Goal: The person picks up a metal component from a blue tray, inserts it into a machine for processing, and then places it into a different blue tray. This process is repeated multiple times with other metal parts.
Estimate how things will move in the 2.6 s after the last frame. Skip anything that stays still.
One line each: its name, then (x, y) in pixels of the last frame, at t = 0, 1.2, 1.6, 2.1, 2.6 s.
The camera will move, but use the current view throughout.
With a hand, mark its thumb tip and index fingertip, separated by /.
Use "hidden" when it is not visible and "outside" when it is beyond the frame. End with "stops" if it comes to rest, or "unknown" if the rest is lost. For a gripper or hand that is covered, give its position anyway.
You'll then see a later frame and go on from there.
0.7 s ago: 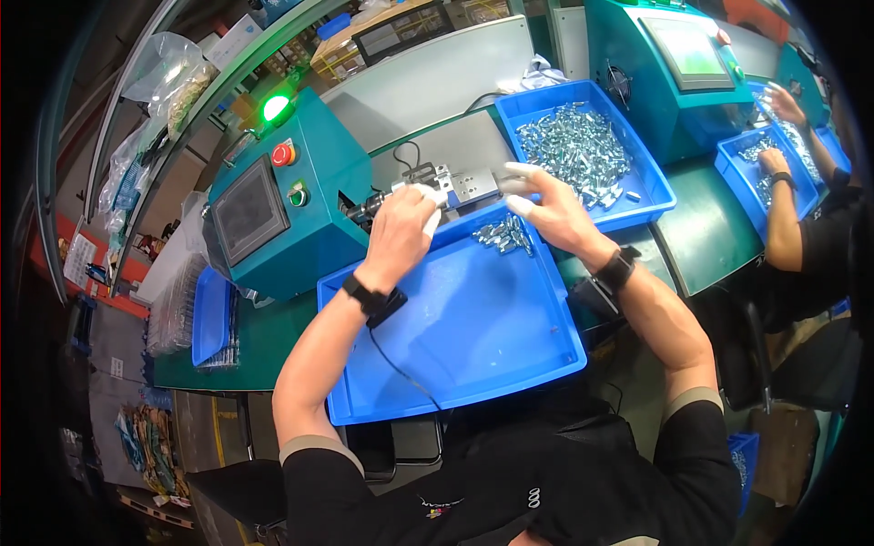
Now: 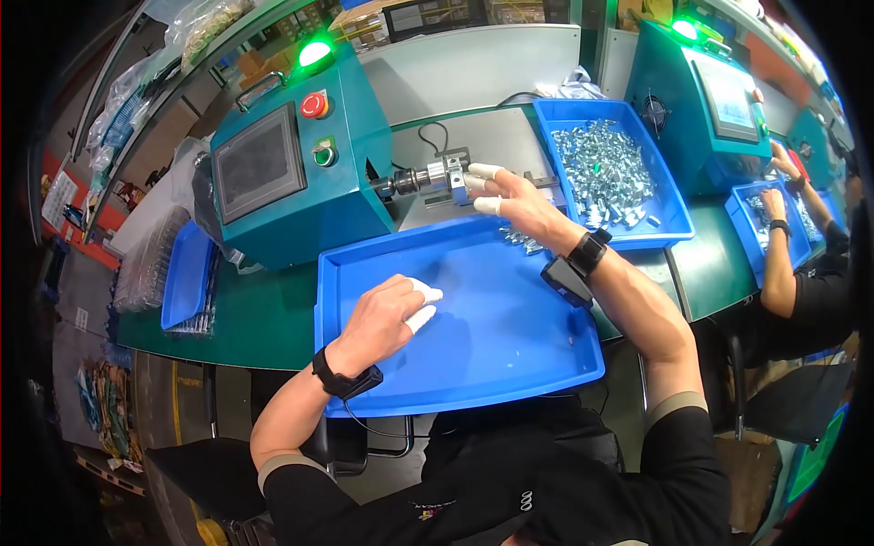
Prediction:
small silver metal part: (464, 182) (460, 165) (482, 161) (622, 156) hidden
small silver metal part: hidden hidden hidden (542, 242) (523, 276)
left hand: (426, 316)/(435, 298) (412, 340)/(421, 321) (457, 310)/(467, 294) (541, 263)/(544, 243) (524, 288)/(523, 273)
right hand: (478, 202)/(469, 166) (470, 158)/(489, 127) (488, 155)/(501, 135) (611, 158)/(630, 133) (615, 168)/(621, 147)

